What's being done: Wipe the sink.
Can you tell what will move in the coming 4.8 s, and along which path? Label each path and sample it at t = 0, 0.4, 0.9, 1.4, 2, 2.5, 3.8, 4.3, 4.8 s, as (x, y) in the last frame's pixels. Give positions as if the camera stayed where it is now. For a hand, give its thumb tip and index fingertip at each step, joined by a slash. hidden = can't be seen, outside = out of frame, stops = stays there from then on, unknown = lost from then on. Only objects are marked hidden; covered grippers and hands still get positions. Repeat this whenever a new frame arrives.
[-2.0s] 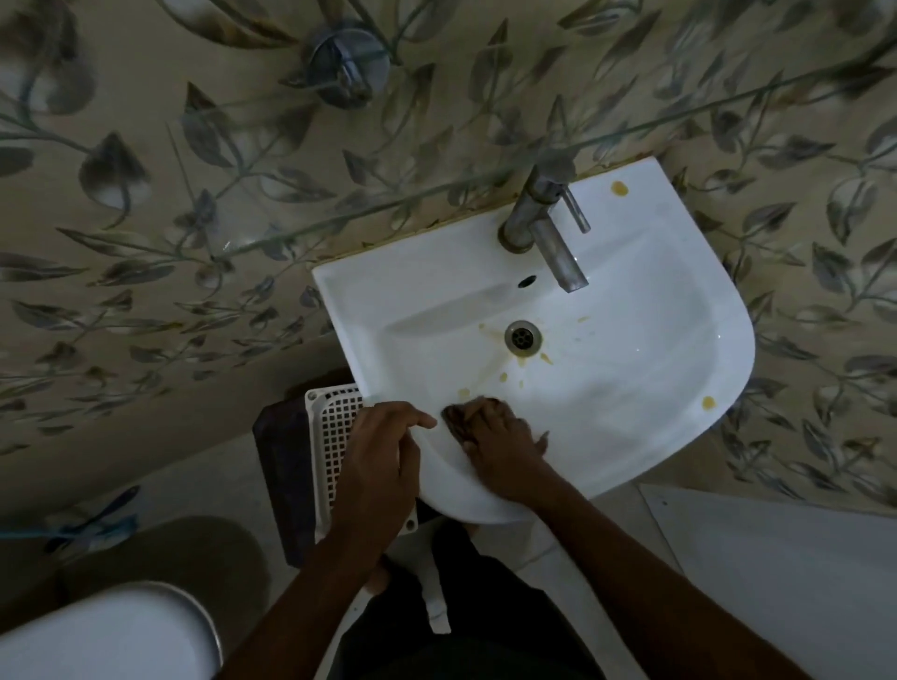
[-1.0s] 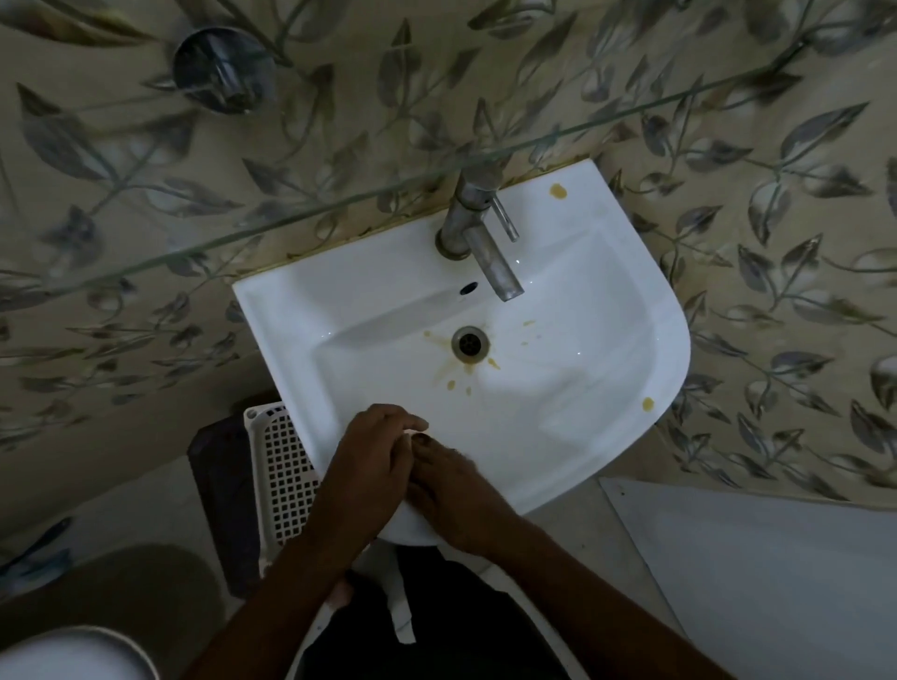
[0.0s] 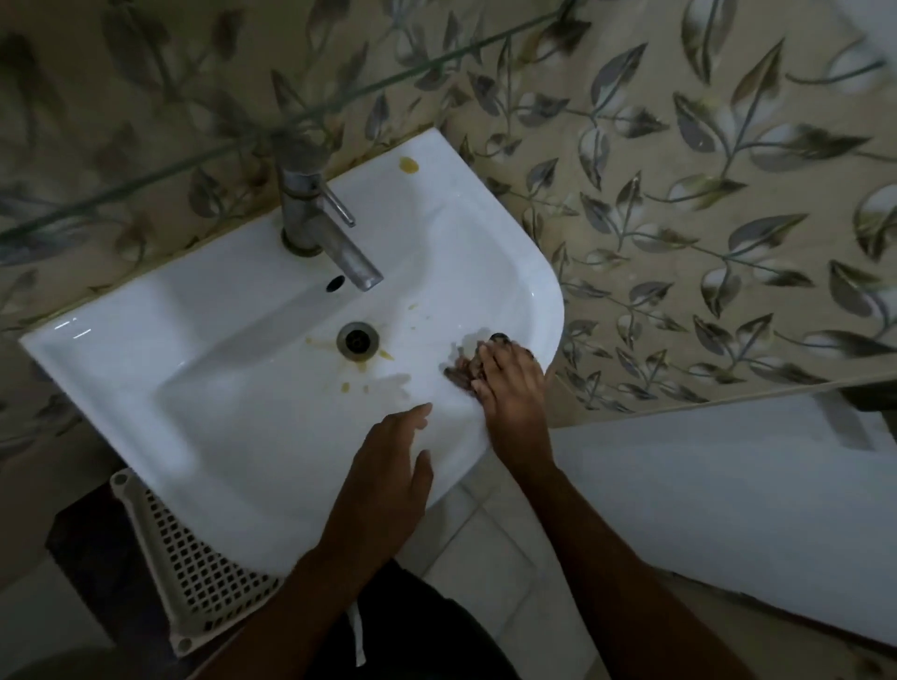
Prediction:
dark brown cleaning rag: (474, 365) (521, 313) (514, 332) (435, 175) (370, 186) (413, 175) (355, 336) (443, 307) (394, 441)
left hand: (425, 449)/(427, 403) (497, 400)/(494, 349) (486, 373)/(492, 348) (435, 375)/(441, 339) (424, 379)/(427, 344) (405, 392)/(409, 356) (409, 441)/(415, 410) (388, 440)/(396, 409) (366, 428)/(375, 407)
right hand: (481, 378)/(486, 353) (533, 317)/(543, 289) (532, 331)/(533, 306) (439, 160)/(441, 141) (360, 182)/(370, 164) (398, 182)/(414, 156) (347, 362)/(357, 321) (444, 337)/(429, 312) (390, 443)/(379, 438)

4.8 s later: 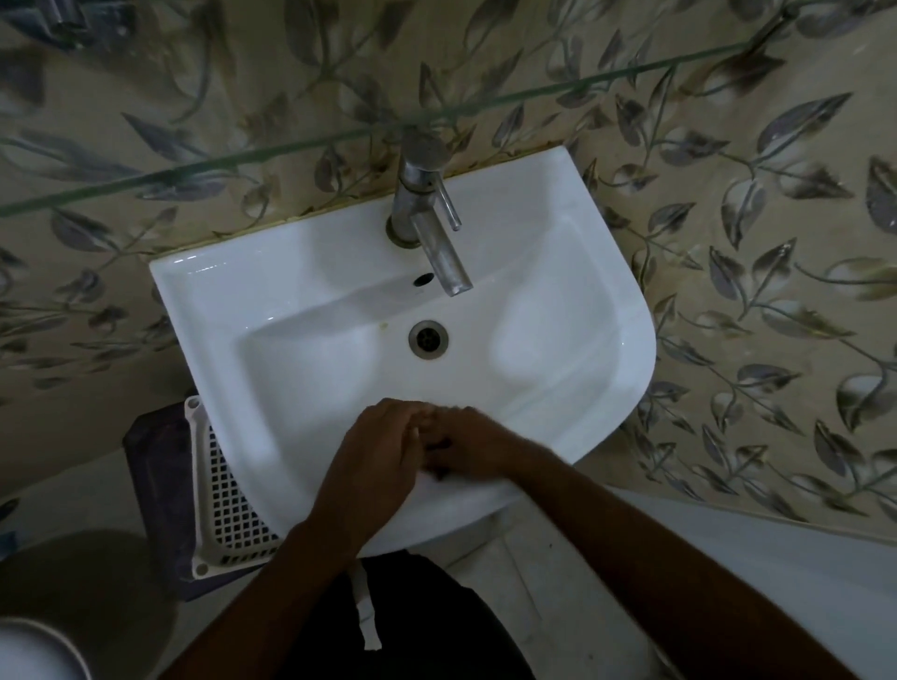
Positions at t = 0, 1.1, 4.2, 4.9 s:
dark brown cleaning rag: (436, 449) hidden (496, 257) (438, 257)
left hand: (413, 430)/(428, 412) (422, 414)/(432, 394) (396, 353)/(394, 327) (342, 375)/(352, 355)
right hand: (431, 450)/(422, 441) (413, 442)/(409, 428) (501, 253)/(500, 261) (437, 277)/(428, 238)

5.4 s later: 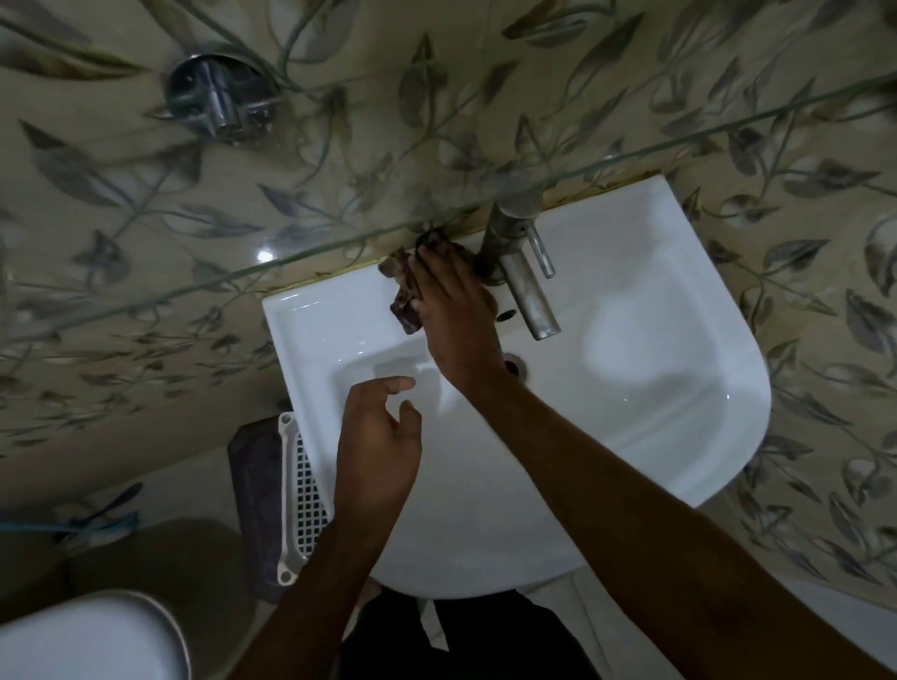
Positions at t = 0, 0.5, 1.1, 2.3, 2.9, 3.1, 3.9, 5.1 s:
dark brown cleaning rag: (416, 279) (360, 420) (367, 414) (313, 315) (387, 543) (365, 482) (575, 491) (415, 398)
left hand: (404, 400)/(408, 376) (305, 435)/(318, 413) (312, 450)/(337, 435) (305, 460)/(319, 430) (352, 569)/(375, 569) (334, 527)/(358, 519) (534, 525)/(545, 507) (444, 465)/(457, 444)
right hand: (422, 296)/(417, 255) (376, 445)/(369, 400) (366, 432)/(363, 390) (337, 356)/(317, 300) (382, 607)/(360, 556) (340, 553)/(340, 493) (574, 504)/(574, 499) (426, 422)/(415, 393)

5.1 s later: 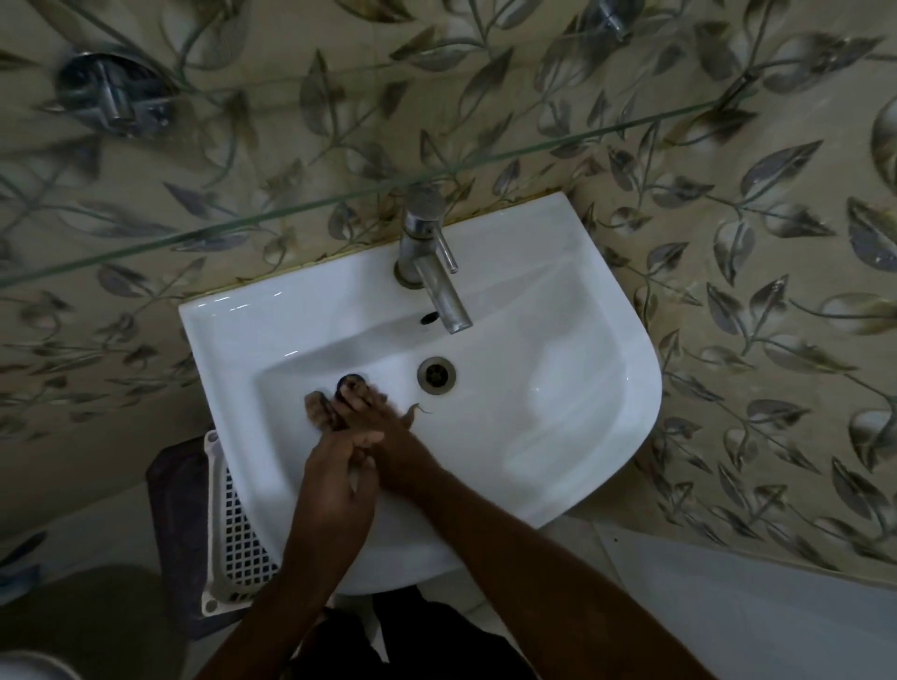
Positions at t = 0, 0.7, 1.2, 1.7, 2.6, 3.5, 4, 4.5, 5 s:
dark brown cleaning rag: (343, 401) (349, 398) (496, 343) (539, 374) (592, 413) (398, 534) (272, 473) (283, 488) (237, 518)
left hand: (367, 458)/(380, 437) (364, 431)/(375, 412) (368, 446)/(378, 423) (466, 451)/(472, 429) (493, 488)/(507, 469) (340, 547)/(366, 530) (222, 563)/(238, 540) (196, 578)/(208, 565) (132, 619)/(140, 593)
right hand: (354, 423)/(344, 397) (356, 443)/(341, 410) (486, 379)/(478, 344) (546, 393)/(521, 380) (591, 444)/(589, 411) (393, 574)/(399, 530) (249, 544)/(228, 491) (273, 549)/(255, 493) (242, 573)/(215, 532)

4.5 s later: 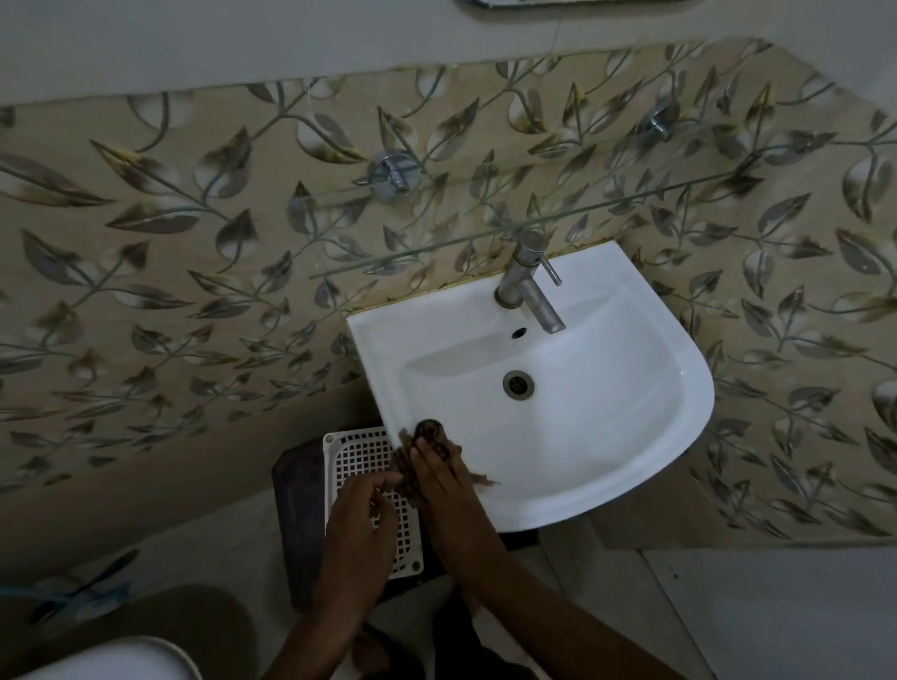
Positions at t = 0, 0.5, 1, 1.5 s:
dark brown cleaning rag: (428, 449) (397, 467) (346, 496) (366, 517)
left hand: (387, 496)/(404, 478) (333, 532)/(344, 508) (312, 542)/(319, 514) (337, 552)/(337, 521)
right hand: (421, 496)/(408, 451) (401, 511)/(383, 476) (352, 521)/(345, 510) (368, 556)/(359, 521)

